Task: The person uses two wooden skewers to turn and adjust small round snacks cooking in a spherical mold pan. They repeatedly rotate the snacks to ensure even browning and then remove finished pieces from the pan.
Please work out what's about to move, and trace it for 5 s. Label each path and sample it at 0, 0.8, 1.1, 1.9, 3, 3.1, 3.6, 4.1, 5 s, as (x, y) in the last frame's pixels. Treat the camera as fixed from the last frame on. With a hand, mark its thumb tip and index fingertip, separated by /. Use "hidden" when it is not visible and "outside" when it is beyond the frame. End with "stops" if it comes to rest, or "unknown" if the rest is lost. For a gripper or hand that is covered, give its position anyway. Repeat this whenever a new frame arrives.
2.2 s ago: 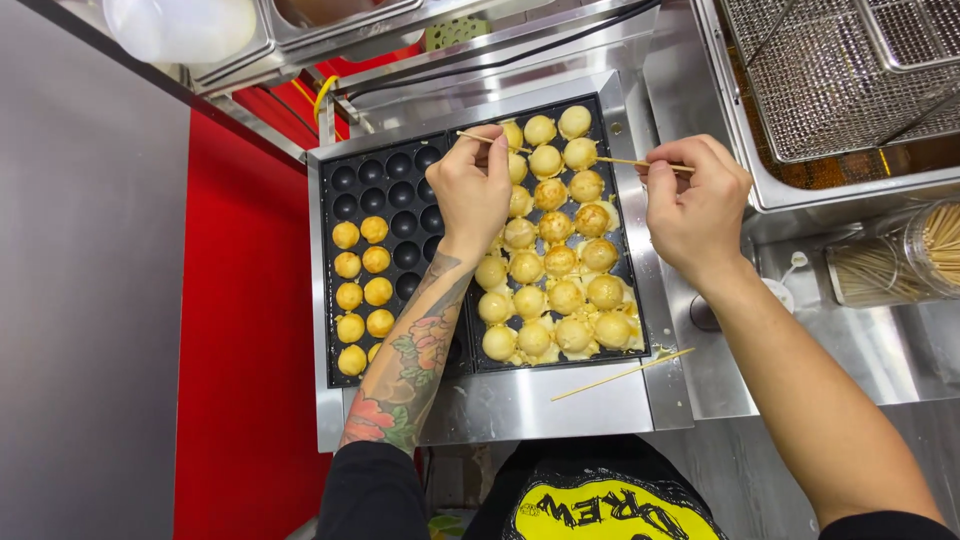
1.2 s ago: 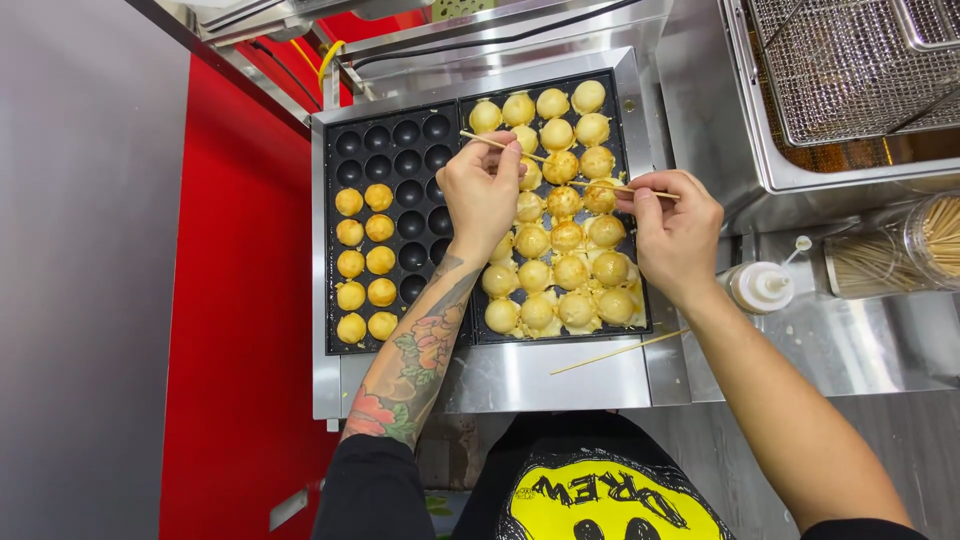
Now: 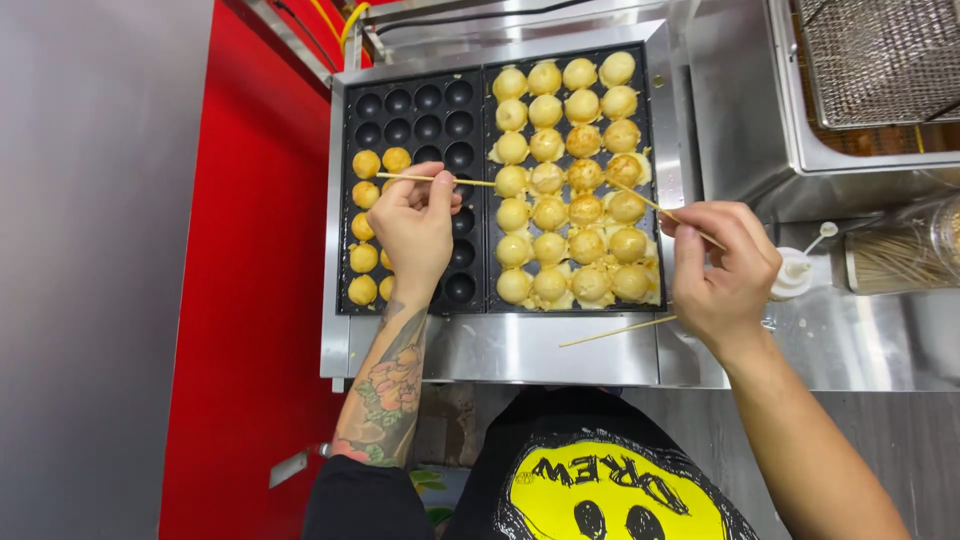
wooden skewer: (437, 179) (365, 319) (390, 348) (412, 330) (441, 160) (436, 160) (445, 168) (439, 152) (442, 173)
wooden skewer: (666, 213) (721, 448) (662, 452) (662, 437) (557, 178) (567, 172) (543, 158) (543, 151) (519, 133)
round batter ball: (511, 147) (511, 147) (511, 147) (511, 147) (494, 168) (496, 163) (488, 162) (491, 161) (482, 154)
left hand: (445, 173)/(445, 167) (366, 311)/(366, 295) (393, 339)/(395, 327) (420, 324)/(417, 309) (444, 154)/(445, 145) (438, 154)/(437, 144) (452, 162)/(451, 156) (440, 144)/(442, 135) (456, 162)/(455, 152)
right hand: (687, 217)/(679, 209) (624, 463)/(628, 448) (564, 414)/(593, 409) (571, 399)/(595, 384) (578, 152)/(559, 173) (594, 146)/(575, 165) (549, 136)/(545, 158) (553, 125)/(547, 145) (513, 96)/(525, 119)

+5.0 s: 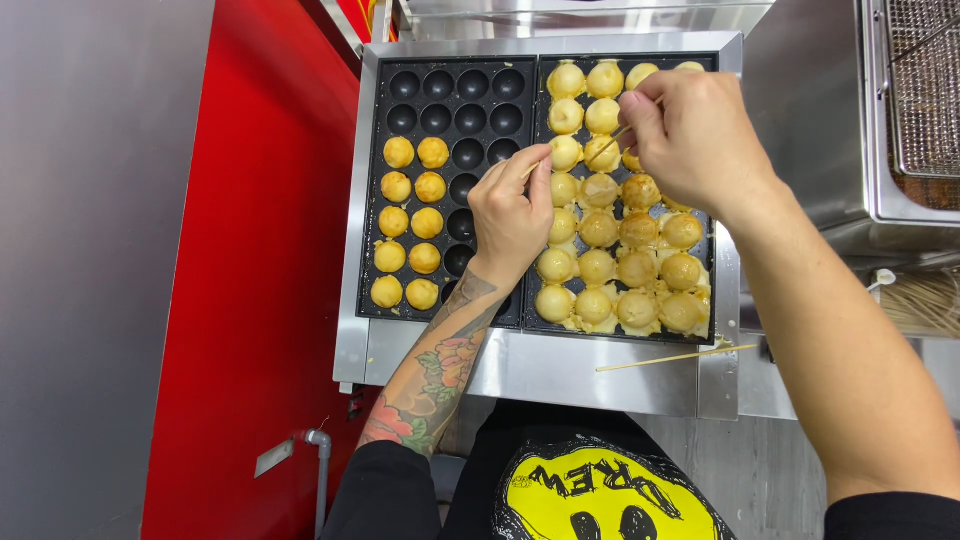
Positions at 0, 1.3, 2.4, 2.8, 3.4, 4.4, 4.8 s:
wooden skewer: (528, 170) (526, 154) (571, 138) (589, 139) (587, 149) (587, 146) (580, 144)
wooden skewer: (619, 135) (646, 144) (706, 192) (698, 174) (692, 172) (674, 195) (695, 181)
round batter ball: (564, 152) (575, 147) (594, 152) stops
round batter ball: (602, 153) (602, 153) (602, 153) (617, 152) stops
left hand: (545, 159)/(546, 148) (528, 147)/(529, 141) (582, 132)/(581, 127) (597, 135)/(597, 134) (601, 146)/(600, 143) (592, 138)/(592, 134) (589, 135)/(588, 132)
right hand: (624, 94)/(627, 120) (673, 106)/(655, 134) (728, 171)/(710, 190) (724, 157)/(700, 175) (722, 146)/(701, 168) (691, 192)/(687, 199) (737, 165)/(708, 179)

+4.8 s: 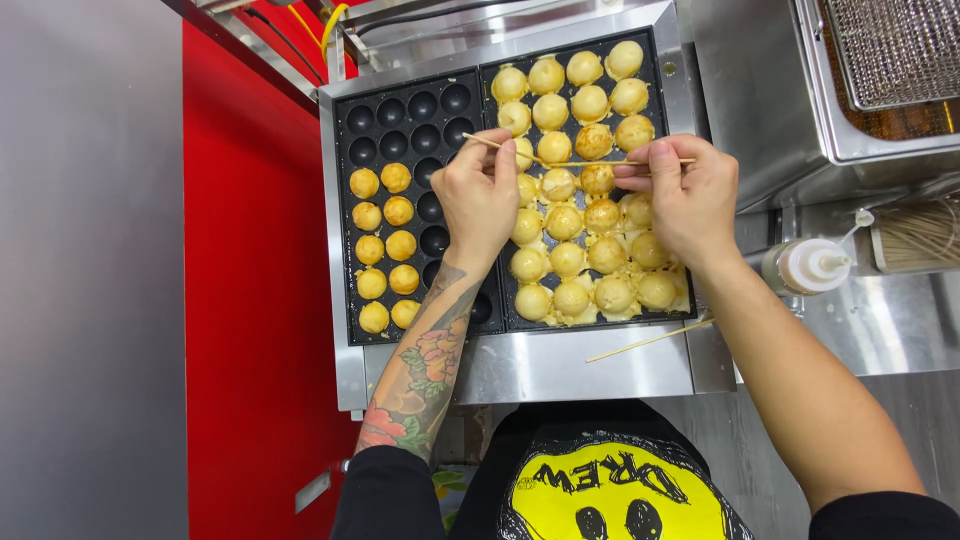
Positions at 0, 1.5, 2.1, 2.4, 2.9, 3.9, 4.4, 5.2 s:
wooden skewer: (504, 148) (552, 129) (580, 128) (578, 114) (600, 127) (612, 150) (612, 155) (617, 164)
wooden skewer: (622, 162) (663, 160) (707, 147) (707, 163) (704, 151) (734, 202) (714, 208) (716, 204)
left hand: (509, 139)/(509, 135) (560, 121)/(559, 114) (586, 120)/(586, 114) (585, 106)/(584, 97) (608, 121)/(607, 113) (627, 146)/(625, 140) (620, 151)/(620, 144) (625, 163)/(626, 154)
right hand: (656, 140)/(635, 157) (694, 135)/(675, 157) (763, 144)/(737, 161) (738, 145)/(710, 162) (725, 128)/(708, 151) (771, 191)/(746, 206) (739, 196)/(720, 213) (754, 186)/(723, 200)

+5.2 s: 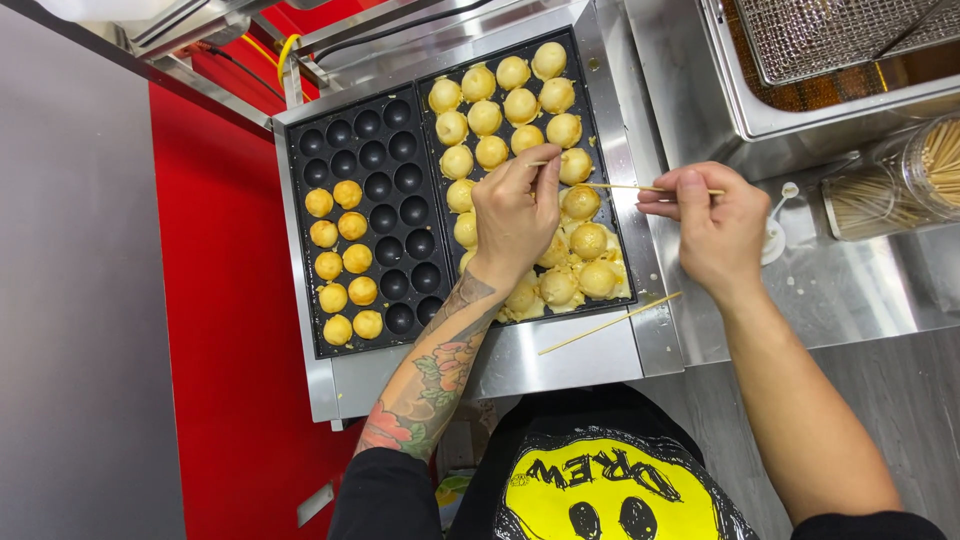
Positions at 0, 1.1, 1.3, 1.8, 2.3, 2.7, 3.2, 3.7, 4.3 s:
wooden skewer: (549, 160) (471, 172) (477, 176) (482, 169) (465, 174) (431, 171) (439, 178) (429, 175) (441, 186)
wooden skewer: (654, 189) (588, 214) (622, 200) (592, 189) (589, 194) (535, 201) (535, 197) (566, 185) (534, 193)
left hand: (556, 159)/(555, 151) (481, 166)/(482, 157) (477, 168)/(477, 162) (485, 160)/(485, 154) (468, 168)/(467, 160) (441, 165)/(444, 160) (447, 174)/(448, 168) (431, 167)/(431, 160) (447, 181)/(446, 173)
right hand: (686, 167)/(661, 184) (603, 197)/(591, 207) (639, 180)/(621, 196) (612, 174)/(605, 190) (616, 174)/(602, 192) (556, 184)/(552, 200) (569, 171)/(562, 191) (588, 160)/(575, 178) (555, 179)/(556, 189)

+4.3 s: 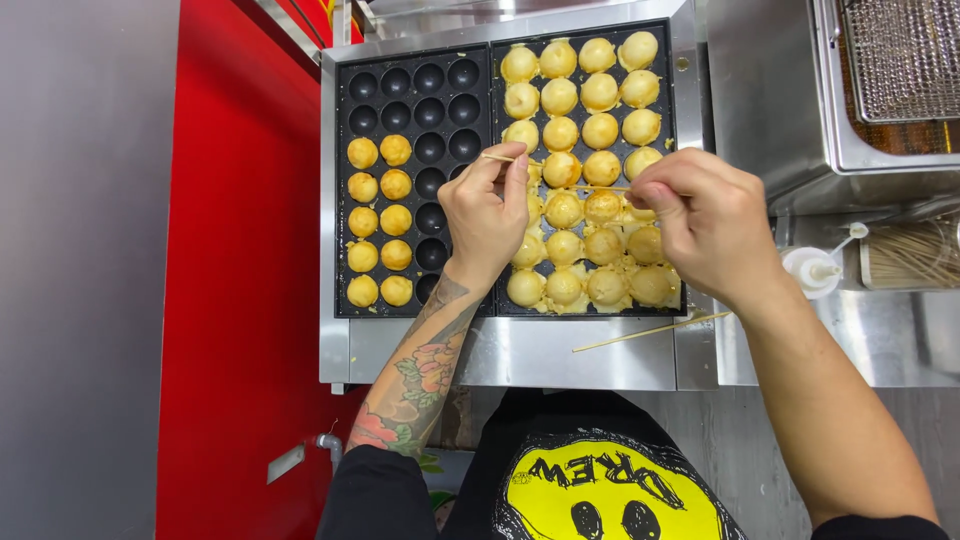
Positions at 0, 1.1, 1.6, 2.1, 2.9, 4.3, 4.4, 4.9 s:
wooden skewer: (513, 160) (544, 166) (508, 161) (465, 162) (470, 165) (466, 209) (463, 210) (481, 236)
wooden skewer: (618, 187) (616, 225) (601, 194) (570, 202) (577, 189) (584, 224) (612, 216) (590, 226)
left hand: (521, 156)/(521, 148) (553, 172)/(554, 163) (509, 157)/(509, 147) (477, 157)/(478, 150) (476, 160)/(475, 152) (472, 205)/(473, 199) (471, 205)/(472, 199) (488, 232)/(489, 225)
right hand: (646, 177)/(642, 188) (636, 214)/(625, 221) (623, 206)/(621, 210) (590, 199)/(583, 207) (599, 168)/(585, 186) (594, 205)/(583, 217) (619, 195)/(608, 211) (605, 215)/(596, 228)

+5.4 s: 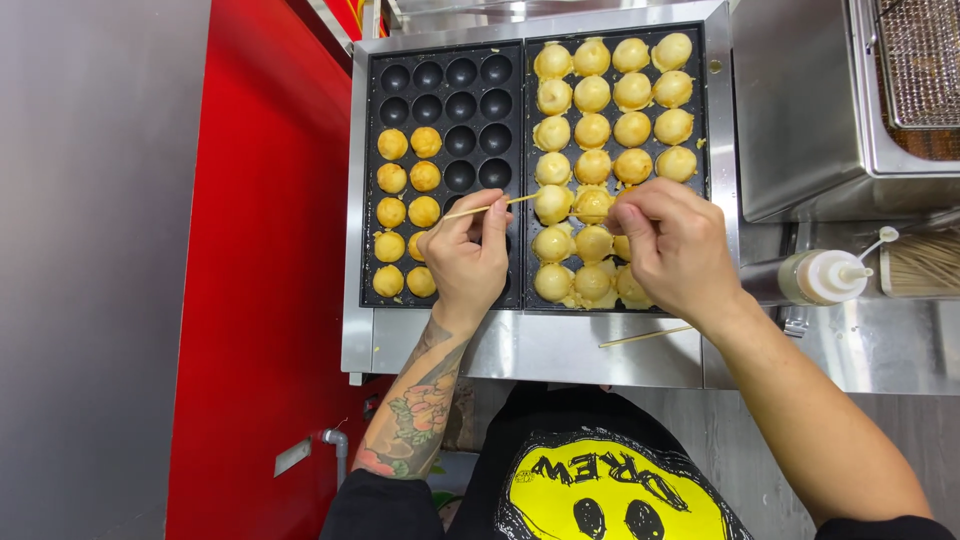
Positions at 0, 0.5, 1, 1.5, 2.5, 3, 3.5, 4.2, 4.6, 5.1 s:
wooden skewer: (492, 206) (492, 221) (536, 181) (516, 183) (487, 237) (491, 239) (478, 249) (503, 256) (496, 258) (532, 260)
wooden skewer: (615, 220) (626, 224) (610, 227) (612, 232) (606, 259) (607, 263) (624, 259) (599, 258) (605, 254) (665, 302)
left hand: (498, 198)/(499, 191) (504, 213)/(502, 204) (539, 177)/(540, 172) (525, 179)/(523, 172) (498, 230)/(495, 223) (502, 233)/(502, 228) (487, 238)/(485, 232) (518, 247)/(517, 240) (505, 249)/(503, 240) (549, 252)/(548, 244)
right hand: (621, 204)/(618, 218) (648, 211)/(639, 222) (638, 242)/(632, 248) (626, 235)/(621, 239) (640, 258)/(627, 266) (634, 269)/(622, 273) (646, 242)/(636, 255) (617, 258)/(614, 262) (629, 250)/(626, 256) (674, 311)/(671, 311)

